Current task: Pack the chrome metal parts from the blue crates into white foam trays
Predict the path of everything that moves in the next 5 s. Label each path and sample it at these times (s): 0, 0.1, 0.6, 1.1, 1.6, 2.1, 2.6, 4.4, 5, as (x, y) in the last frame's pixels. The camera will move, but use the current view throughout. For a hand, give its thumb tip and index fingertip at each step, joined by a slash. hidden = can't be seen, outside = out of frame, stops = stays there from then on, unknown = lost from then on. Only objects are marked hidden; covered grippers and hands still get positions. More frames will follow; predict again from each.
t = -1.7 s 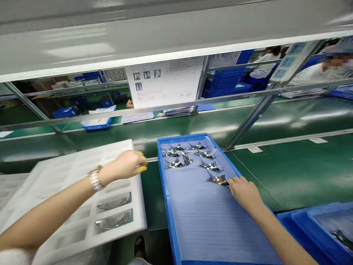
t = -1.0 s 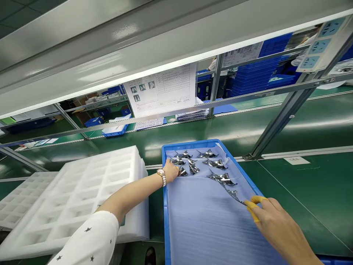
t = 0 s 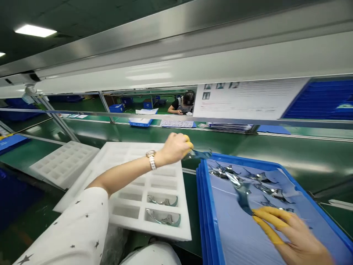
curved chrome metal part: (242, 193) (202, 182) (160, 183) (160, 186) (161, 187) stops
curved chrome metal part: (199, 155) (176, 146) (134, 161) (137, 163) (138, 165) (170, 171) (166, 171) (165, 176) (165, 176)
curved chrome metal part: (218, 173) (218, 173) (218, 173) (218, 173) (218, 173) (218, 173) (218, 173) (226, 176) (215, 171)
left hand: (190, 147)/(190, 149) (166, 142)/(167, 143) (127, 161)/(129, 163) (128, 163)/(131, 164) (129, 163)/(132, 165) (160, 167)/(161, 172) (154, 162)/(157, 166) (224, 172)/(222, 174) (212, 173)/(213, 168)
right hand: (258, 222)/(252, 213) (221, 202)/(214, 197) (177, 181)/(179, 190) (179, 183)/(181, 194) (184, 183)/(182, 192) (194, 190)/(189, 190) (188, 186)/(184, 187) (296, 217)/(287, 217) unknown

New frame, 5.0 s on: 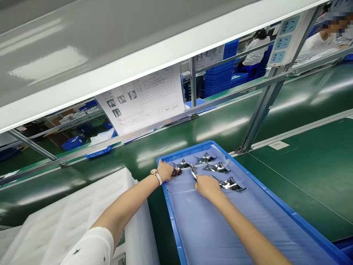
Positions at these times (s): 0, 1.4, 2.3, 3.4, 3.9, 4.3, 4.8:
curved chrome metal part: hidden (129, 186) (106, 211) (97, 211) stops
curved chrome metal part: (176, 172) (122, 156) (89, 195) (118, 188) (113, 190) (113, 192) (111, 194)
left hand: (170, 179)/(170, 172) (110, 167)/(115, 161) (73, 207)/(77, 203) (104, 189)/(105, 195) (100, 191)/(98, 198) (99, 191)/(99, 197) (99, 194)/(101, 197)

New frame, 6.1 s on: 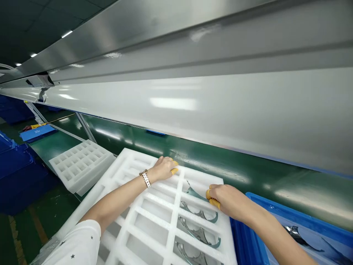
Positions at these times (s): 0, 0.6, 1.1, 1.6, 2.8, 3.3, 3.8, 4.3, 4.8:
curved chrome metal part: (196, 193) (194, 194) (193, 197) (193, 201) stops
curved chrome metal part: hidden hidden hidden hidden outside outside (276, 221) (194, 177) (196, 180)
curved chrome metal part: (298, 236) (298, 236) hidden hidden (316, 242) (341, 248) (186, 170) (154, 170) (155, 172)
left hand: (176, 168)/(176, 167) (175, 172)/(175, 171) (179, 174)/(179, 173) (174, 172)/(175, 171) (281, 227)/(281, 228) (295, 224)/(291, 230) (171, 168)/(175, 167) (147, 172)/(152, 172) (147, 174)/(153, 175)

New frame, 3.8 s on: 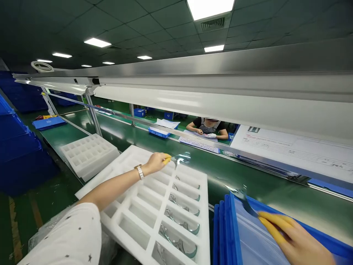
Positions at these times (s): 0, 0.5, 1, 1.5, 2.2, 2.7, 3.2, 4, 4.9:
curved chrome metal part: (244, 201) (188, 170) (190, 174) (190, 175) (184, 182) stops
curved chrome metal part: (181, 159) (157, 159) (158, 160) (159, 161) (159, 165) (163, 154) (163, 160) (162, 161) (161, 162)
left hand: (169, 159)/(172, 159) (149, 161)/(153, 162) (149, 162)/(153, 164) (149, 163)/(154, 165) (150, 158)/(150, 164) (148, 157)/(153, 148) (148, 160)/(151, 155) (146, 159)/(150, 154) (295, 236)/(293, 238)
right hand: (261, 217)/(256, 213) (199, 172)/(197, 175) (200, 176)/(201, 182) (208, 175)/(204, 181) (176, 163)/(171, 163) (177, 157)/(177, 162) (177, 162)/(176, 169) (176, 167)/(173, 170) outside

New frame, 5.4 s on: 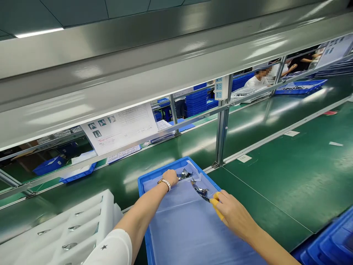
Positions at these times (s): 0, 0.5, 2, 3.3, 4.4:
curved chrome metal part: (201, 191) (142, 210) (24, 253) outside outside
curved chrome metal part: (184, 175) (107, 193) (31, 258) (47, 257) (60, 253)
left hand: (176, 177)/(176, 177) (84, 203)/(84, 209) outside (28, 248)/(41, 236) (25, 253)/(39, 241)
right hand: (218, 202)/(210, 205) (171, 214)/(166, 210) (72, 224)/(71, 234) (28, 260)/(46, 255) (67, 245)/(61, 257)

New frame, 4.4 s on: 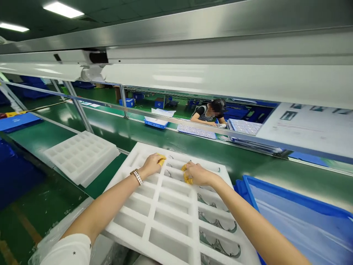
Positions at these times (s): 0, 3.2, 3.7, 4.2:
left hand: (162, 160)/(167, 159) outside outside outside

